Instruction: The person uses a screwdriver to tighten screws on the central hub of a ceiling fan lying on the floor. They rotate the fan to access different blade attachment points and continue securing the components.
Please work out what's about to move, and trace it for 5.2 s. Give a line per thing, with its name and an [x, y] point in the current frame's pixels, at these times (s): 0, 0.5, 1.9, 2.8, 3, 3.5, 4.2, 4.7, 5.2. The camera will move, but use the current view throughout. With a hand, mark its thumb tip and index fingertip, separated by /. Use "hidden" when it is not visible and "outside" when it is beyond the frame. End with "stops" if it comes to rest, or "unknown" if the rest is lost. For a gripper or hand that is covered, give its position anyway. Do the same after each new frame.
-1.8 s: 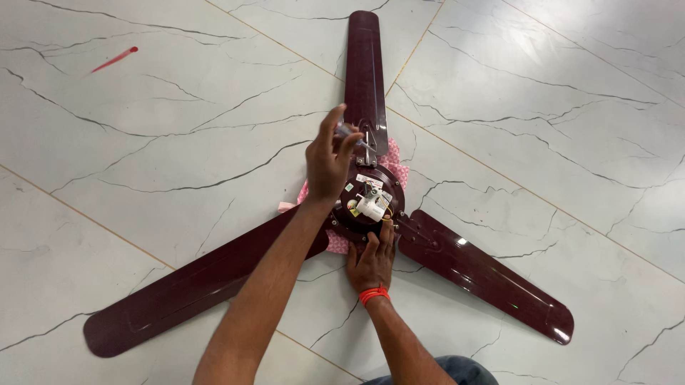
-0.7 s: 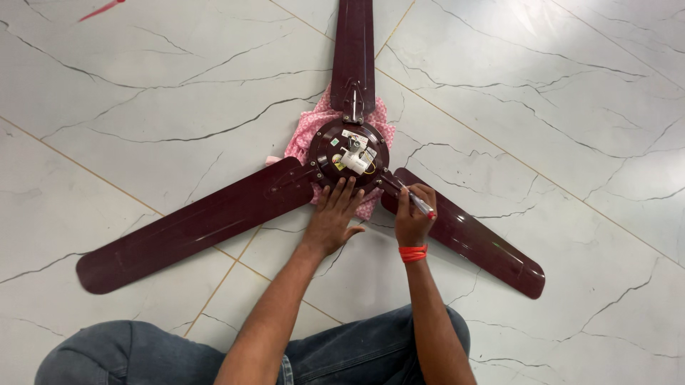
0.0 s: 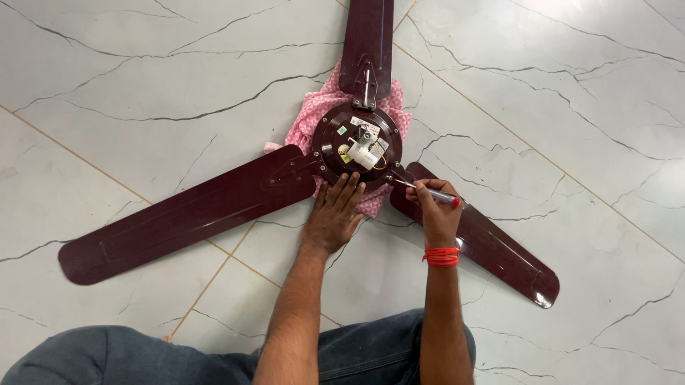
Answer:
screwdriver with clear handle and red cap: [431, 192] [427, 189] [433, 180] [426, 158] [429, 157] [428, 159] [414, 194] stops
right hand: [420, 183]/[422, 182] [414, 181]/[424, 181] [430, 179]/[450, 170] [425, 155]/[439, 135] [421, 154]/[440, 139] [426, 160]/[442, 139] [391, 195]/[415, 202] [390, 189]/[410, 195] [391, 188]/[411, 198]

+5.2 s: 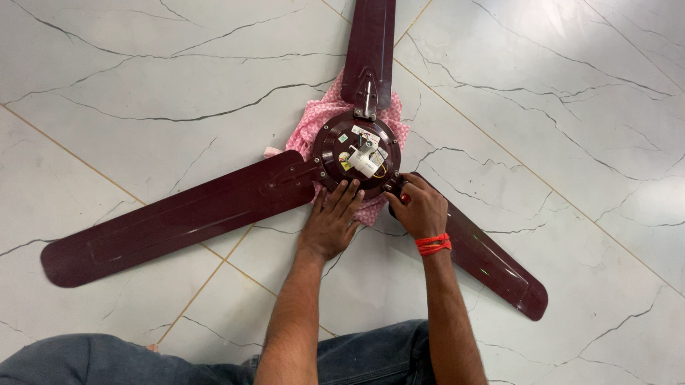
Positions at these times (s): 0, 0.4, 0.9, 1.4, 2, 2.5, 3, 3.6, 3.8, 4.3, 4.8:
screwdriver with clear handle and red cap: [406, 198] [413, 196] [407, 197] [410, 193] [354, 232] [360, 213] [323, 158] [333, 154] [332, 154] [332, 152] [324, 149]
left hand: [360, 224]/[361, 191] [359, 223]/[361, 190] [359, 222]/[361, 189] [369, 232]/[368, 191] [359, 221]/[368, 195] [361, 221]/[372, 201] [328, 170]/[330, 158] [342, 181]/[322, 157] [337, 189]/[319, 159] [333, 183]/[319, 158] [325, 181]/[310, 156]
right hand: [386, 194]/[406, 205] [394, 194]/[413, 203] [391, 198]/[407, 203] [400, 187]/[397, 191] [332, 237]/[340, 223] [390, 195]/[380, 207] [364, 191]/[371, 204] [347, 197]/[372, 203] stops

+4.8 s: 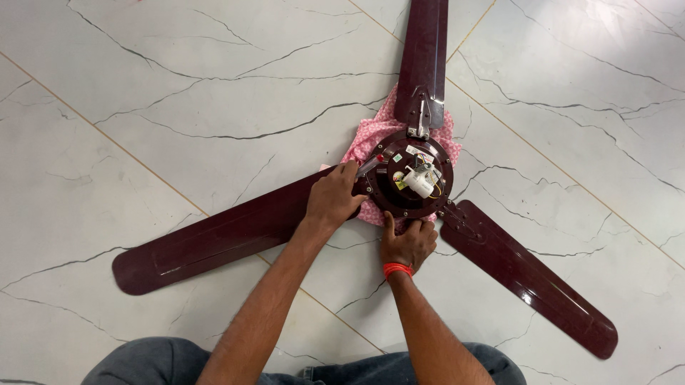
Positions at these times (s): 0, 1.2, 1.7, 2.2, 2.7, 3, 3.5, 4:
screwdriver with clear handle and red cap: [367, 167] [403, 205] [410, 219] [417, 214] [432, 226] [500, 164] [452, 101] [455, 100]
maroon fan blade: [423, 60] [423, 60] [423, 60] [423, 60] [423, 60] [423, 60] [423, 60] [430, 35]
left hand: [368, 198]/[353, 173] [389, 210]/[392, 202] [381, 216]/[393, 207] [390, 212]/[389, 183] [393, 213]/[385, 178] stops
right hand: [386, 212]/[412, 219] [394, 213]/[399, 223] [394, 212]/[399, 222] [404, 211]/[403, 213] [422, 220]/[412, 226] [483, 158]/[475, 167] [437, 108]/[437, 108] [436, 108]/[441, 105]

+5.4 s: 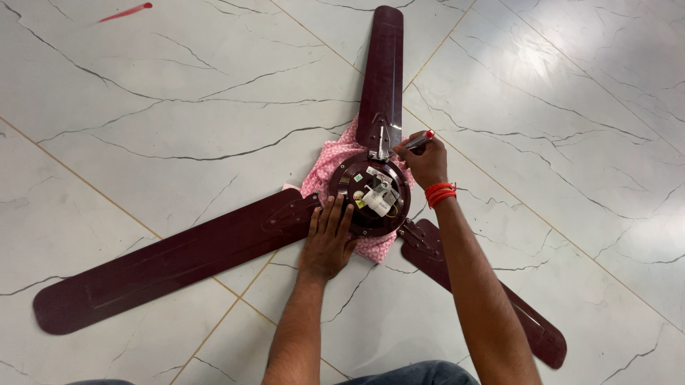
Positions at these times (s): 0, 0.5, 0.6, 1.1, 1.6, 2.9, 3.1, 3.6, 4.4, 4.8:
screwdriver with clear handle and red cap: [413, 143] [413, 143] [410, 141] [412, 136] [414, 140] [418, 134] [428, 136] [410, 141] [421, 149] [439, 191]
maroon fan blade: [382, 79] [382, 79] [382, 79] [382, 79] [382, 79] [382, 79] [382, 79] [378, 82] [384, 79] [395, 97]
right hand: [397, 149]/[407, 144] [401, 143]/[410, 142] [401, 144]/[413, 137] [403, 138]/[416, 127] [408, 142]/[418, 129] [420, 138]/[429, 145] [414, 136]/[410, 153] [386, 147]/[393, 151] [402, 146]/[401, 155] [426, 186]/[423, 208]

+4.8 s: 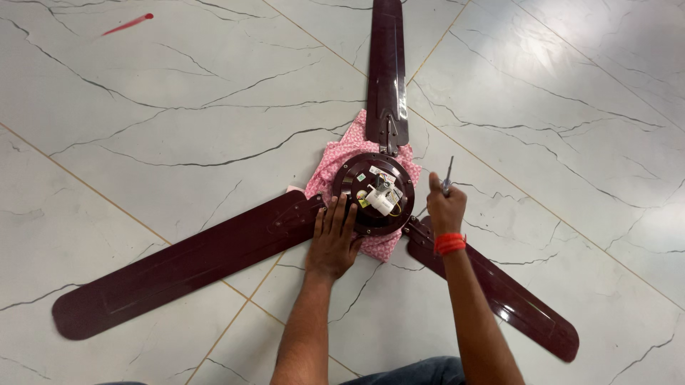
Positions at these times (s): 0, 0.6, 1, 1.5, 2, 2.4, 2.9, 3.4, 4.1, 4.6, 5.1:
screwdriver with clear handle and red cap: [446, 183] [416, 218] [419, 223] [419, 223] [408, 218] [405, 220] [396, 221] [392, 222] [378, 255] [377, 252] [376, 242]
left hand: [364, 239]/[353, 203] [363, 239]/[353, 202] [363, 239]/[352, 202] [363, 239]/[352, 203] [362, 240]/[351, 203] [362, 241]/[351, 203] [365, 241]/[354, 203] [364, 242]/[355, 203] [366, 244]/[355, 210] [363, 247]/[355, 213] [342, 258]/[340, 217]
right hand: [433, 177]/[430, 200] [415, 215]/[414, 215] [408, 218]/[413, 212] [408, 220]/[414, 213] [403, 219]/[407, 224] [398, 219]/[403, 223] [396, 222]/[396, 235] [385, 223]/[390, 225] [370, 244]/[377, 260] [371, 243]/[376, 252] [373, 240]/[374, 246]

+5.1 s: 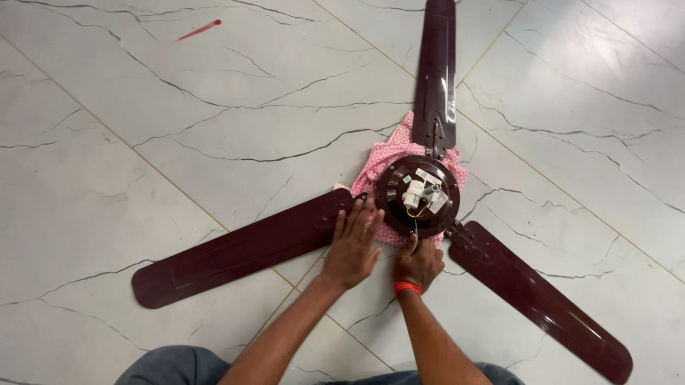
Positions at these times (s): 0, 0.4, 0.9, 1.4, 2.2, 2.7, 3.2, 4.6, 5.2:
left hand: [381, 251]/[379, 210] [339, 256]/[331, 204] [328, 251]/[330, 207] [331, 251]/[337, 207] [343, 251]/[346, 208] [345, 257]/[346, 208] [360, 195]/[358, 193] [359, 192]/[363, 184] [367, 203]/[370, 198]
right hand: [413, 235]/[414, 241] [405, 237]/[407, 250] stops

